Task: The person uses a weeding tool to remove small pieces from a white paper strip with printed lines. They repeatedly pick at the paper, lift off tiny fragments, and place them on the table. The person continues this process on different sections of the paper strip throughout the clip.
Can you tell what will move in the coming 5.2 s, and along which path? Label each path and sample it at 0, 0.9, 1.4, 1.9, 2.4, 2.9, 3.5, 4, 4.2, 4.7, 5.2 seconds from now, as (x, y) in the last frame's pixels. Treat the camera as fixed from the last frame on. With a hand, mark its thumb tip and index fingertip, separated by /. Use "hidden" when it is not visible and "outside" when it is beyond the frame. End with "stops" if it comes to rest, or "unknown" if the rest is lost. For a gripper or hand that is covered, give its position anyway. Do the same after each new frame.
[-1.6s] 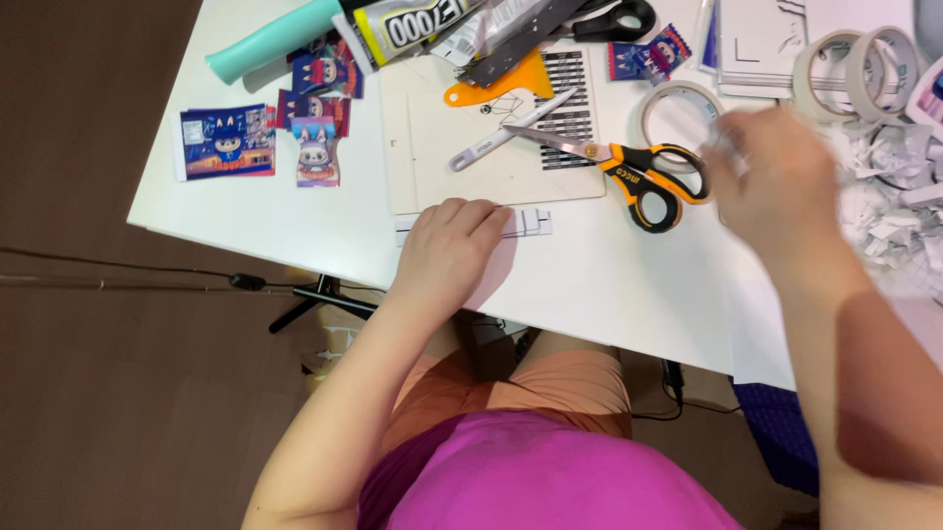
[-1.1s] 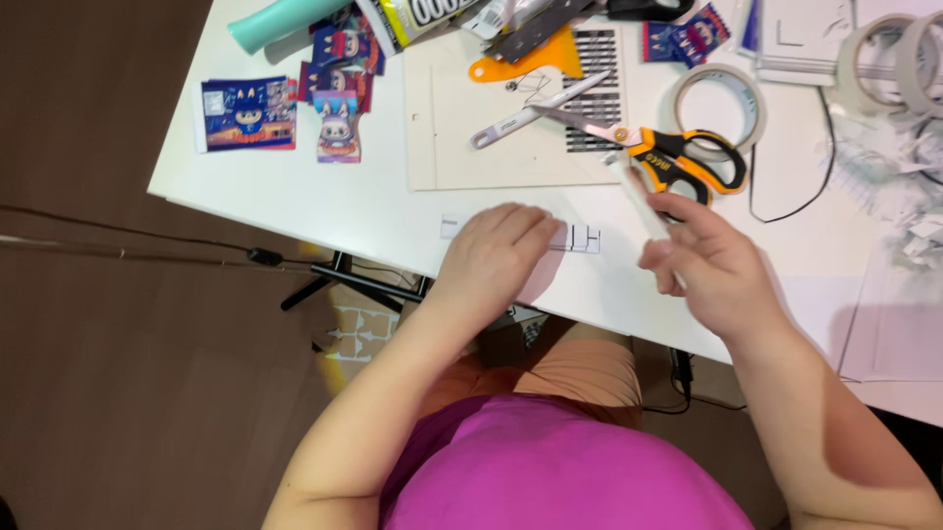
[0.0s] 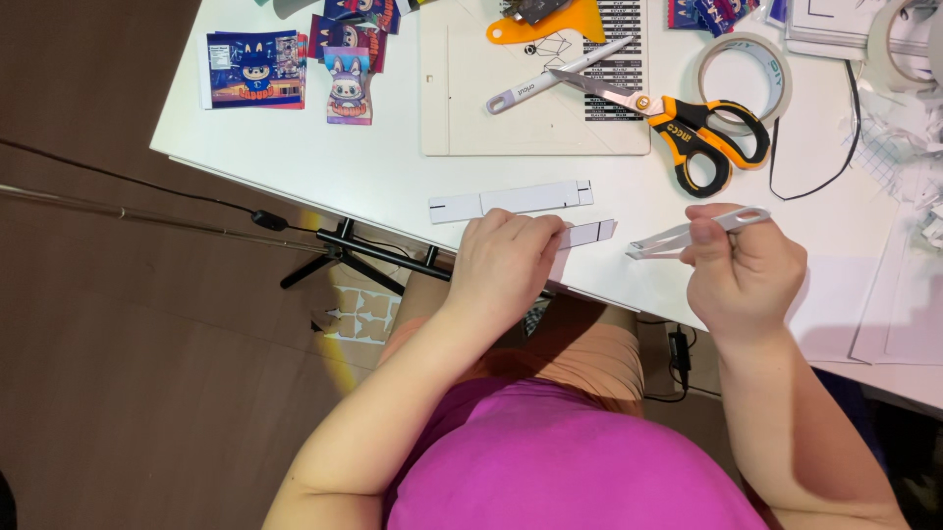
white Cricut tweezers: (695, 233) (741, 204) (715, 265) (785, 232) (753, 222) (693, 189) (690, 193) (690, 190) (688, 180) (682, 177) (673, 202)
white paper strip with black underlayer: (557, 237) (550, 249) (580, 251) (638, 296) (583, 265) stops
left hand: (552, 238)/(556, 235) (502, 249)/(513, 232) (588, 275)/(570, 276) (641, 285)/(638, 281) (578, 269)/(577, 259) (568, 252)/(575, 243) (570, 253)/(579, 246) (567, 255)/(579, 247) (570, 252)/(578, 247) (569, 252)/(577, 246) (574, 247)/(573, 253)
right hand: (709, 218)/(699, 212) (661, 214)/(674, 211) (642, 245)/(658, 230) (732, 211)/(720, 217) (696, 214)/(706, 214) (625, 196)/(639, 203) (620, 201)/(630, 211) (618, 204)/(630, 211) (623, 188)/(633, 199) (618, 194)/(627, 201) (602, 210)/(615, 219)

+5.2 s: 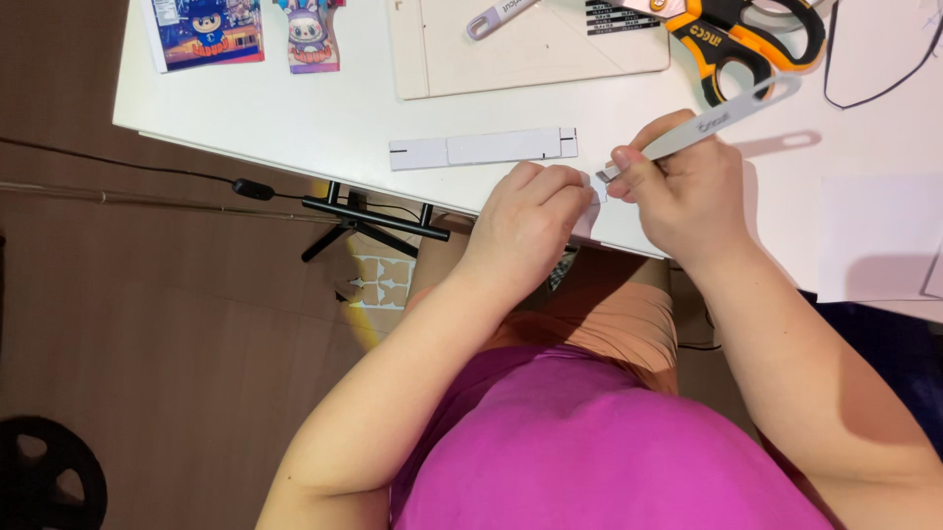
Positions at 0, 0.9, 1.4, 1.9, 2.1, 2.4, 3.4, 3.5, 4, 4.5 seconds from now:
white Cricut tweezers: (700, 127) (698, 101) (716, 130) (702, 117) (703, 117) (704, 121) (684, 148) (696, 142) (664, 231) (657, 187)
white paper strip with black underlayer: (592, 205) (592, 210) (593, 207) (599, 204) (604, 205) (593, 206) (558, 209) (554, 208) (512, 195) (565, 201)
left hand: (582, 193)/(582, 201) (574, 202)/(587, 199) (585, 191)/(582, 199) (584, 193)/(586, 187) (587, 187)/(589, 183) (603, 185)/(603, 183) (540, 218)/(543, 204) (535, 226)/(541, 211) (494, 189)/(506, 176) (563, 199)/(551, 195)
right hand: (613, 145)/(630, 155) (618, 141)/(624, 164) (625, 156)/(634, 165) (627, 142)/(637, 153) (625, 142)/(636, 151) (630, 139)/(643, 142) (613, 161)/(632, 160) (616, 165)/(638, 156) (680, 308)/(655, 173) (676, 214)/(655, 173)

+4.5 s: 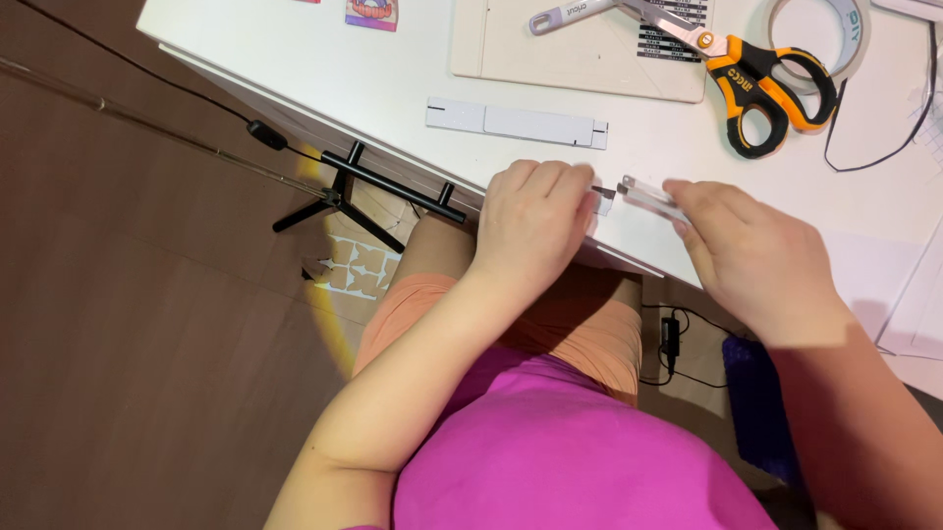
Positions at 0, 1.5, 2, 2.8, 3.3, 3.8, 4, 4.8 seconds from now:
white Cricut tweezers: (672, 206) (651, 222) (648, 221) (651, 221) (640, 226) (647, 205) (650, 230) (645, 230)
white paper strip with black underlayer: (589, 200) (558, 189) stops
right hand: (685, 233)/(671, 193) (693, 231)/(637, 197) (699, 223)/(647, 202) (686, 229)/(656, 197) (697, 238)/(647, 203) (680, 232)/(653, 195) (705, 244)/(656, 211) (700, 250)/(652, 209)

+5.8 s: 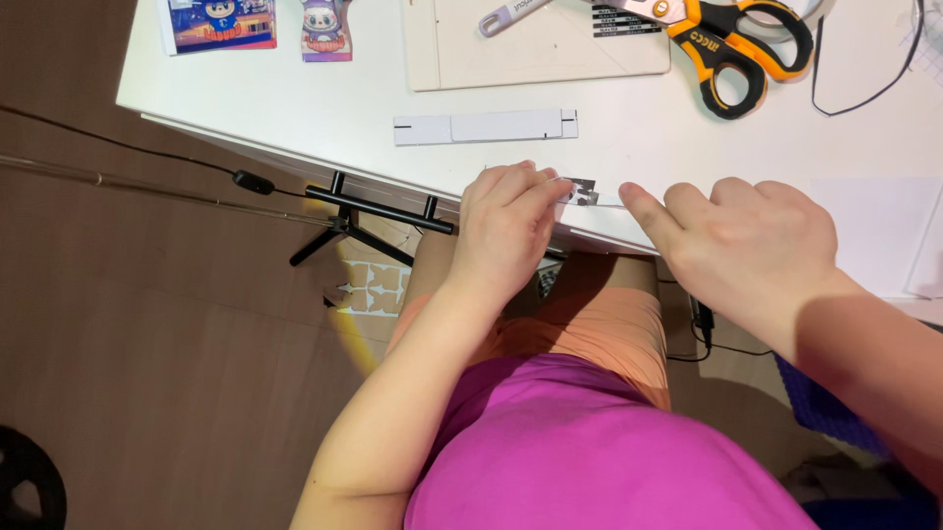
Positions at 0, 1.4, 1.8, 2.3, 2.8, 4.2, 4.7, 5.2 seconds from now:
white Cricut tweezers: (631, 208) (606, 213) (596, 202) (618, 197) (594, 184) (611, 203) (610, 200) (600, 197)
left hand: (556, 195)/(568, 185) (557, 194)/(569, 184) (555, 194)/(571, 182) (550, 193)/(567, 170) (554, 191)/(565, 175) (499, 186)/(519, 153) (513, 192)/(539, 166) (513, 203)/(544, 175)
right hand: (696, 221)/(637, 189) (645, 215)/(624, 203) (647, 231)/(609, 178) (683, 222)/(626, 181) (634, 184)/(612, 178) (673, 216)/(619, 189) (668, 210)/(614, 182) (661, 221)/(607, 181)

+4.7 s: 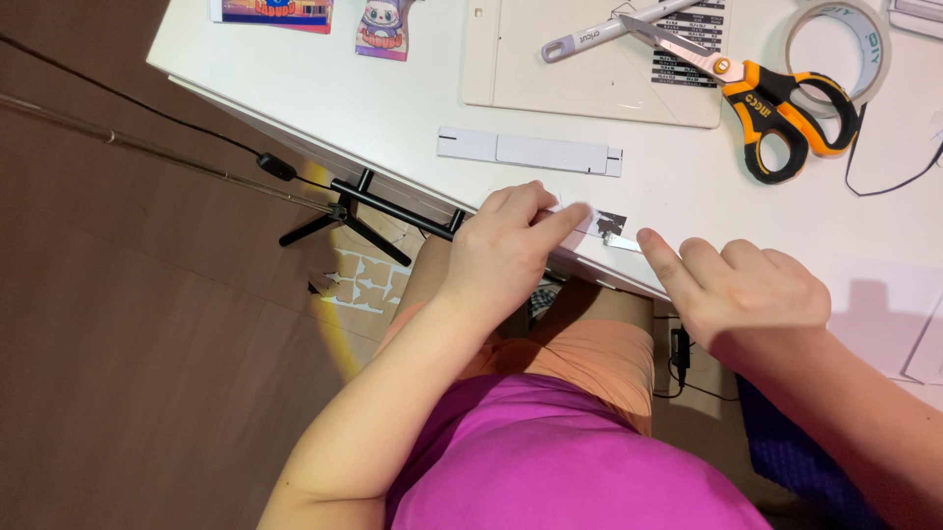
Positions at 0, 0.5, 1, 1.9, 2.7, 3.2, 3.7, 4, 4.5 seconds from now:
white Cricut tweezers: (641, 246) (629, 240) (619, 230) (721, 227) (708, 221) (734, 229) (709, 221) (711, 227) (694, 221)
left hand: (546, 222)/(579, 201) (542, 232)/(579, 210) (561, 223)/(580, 208) (586, 217)/(590, 225) (582, 225)/(587, 211) stops
right hand: (697, 265)/(649, 229) (686, 274)/(640, 226) (669, 274)/(633, 221) (695, 212)/(665, 205) (650, 210)/(647, 211) (664, 218)/(676, 221) (642, 206)/(652, 216) (640, 216)/(655, 221) (644, 218)/(633, 209)

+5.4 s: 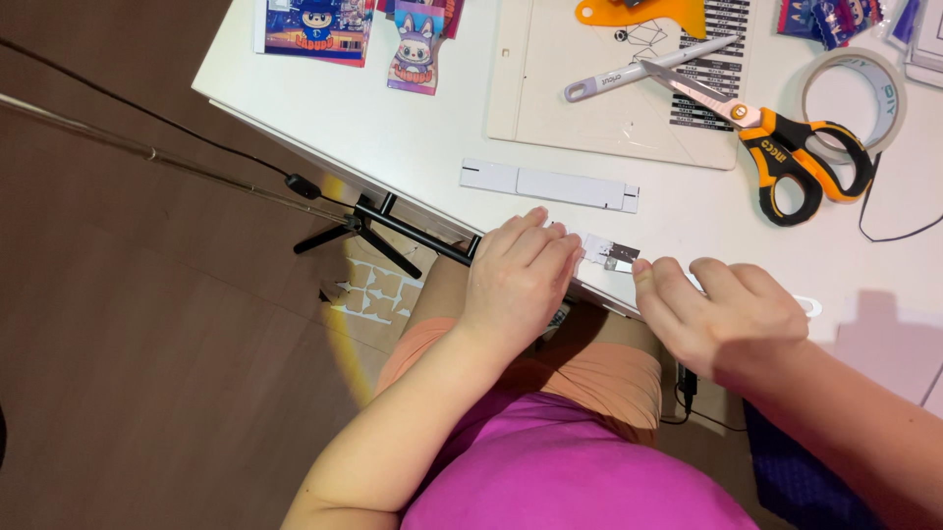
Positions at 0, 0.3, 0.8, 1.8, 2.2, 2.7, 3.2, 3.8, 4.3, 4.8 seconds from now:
white Cricut tweezers: (712, 286) (692, 281) (718, 285) (731, 264) (719, 263) (697, 256) (715, 274) (688, 258) (719, 293) (715, 295)
white paper strip with black underlayer: (576, 244) (577, 244) (577, 246) (576, 246) (573, 241) (569, 243) (573, 241) (571, 240) (573, 244) (560, 230)
left hand: (575, 241)/(574, 244) (576, 242)/(574, 245) (578, 242)/(575, 245) (610, 261)/(576, 252) (583, 237)/(582, 230) (587, 239)/(583, 226) (584, 238)/(582, 229) (586, 239)/(585, 227) (578, 244)/(579, 253) (532, 231)/(521, 212)
right hand: (643, 266)/(652, 276) (626, 255)/(647, 279) (665, 272)/(654, 265) (686, 249)/(672, 248) (658, 245)/(663, 252) (642, 242)/(632, 240) (652, 267)/(649, 264) (635, 244)/(632, 237) (667, 270)/(657, 268) (658, 265)/(652, 274)

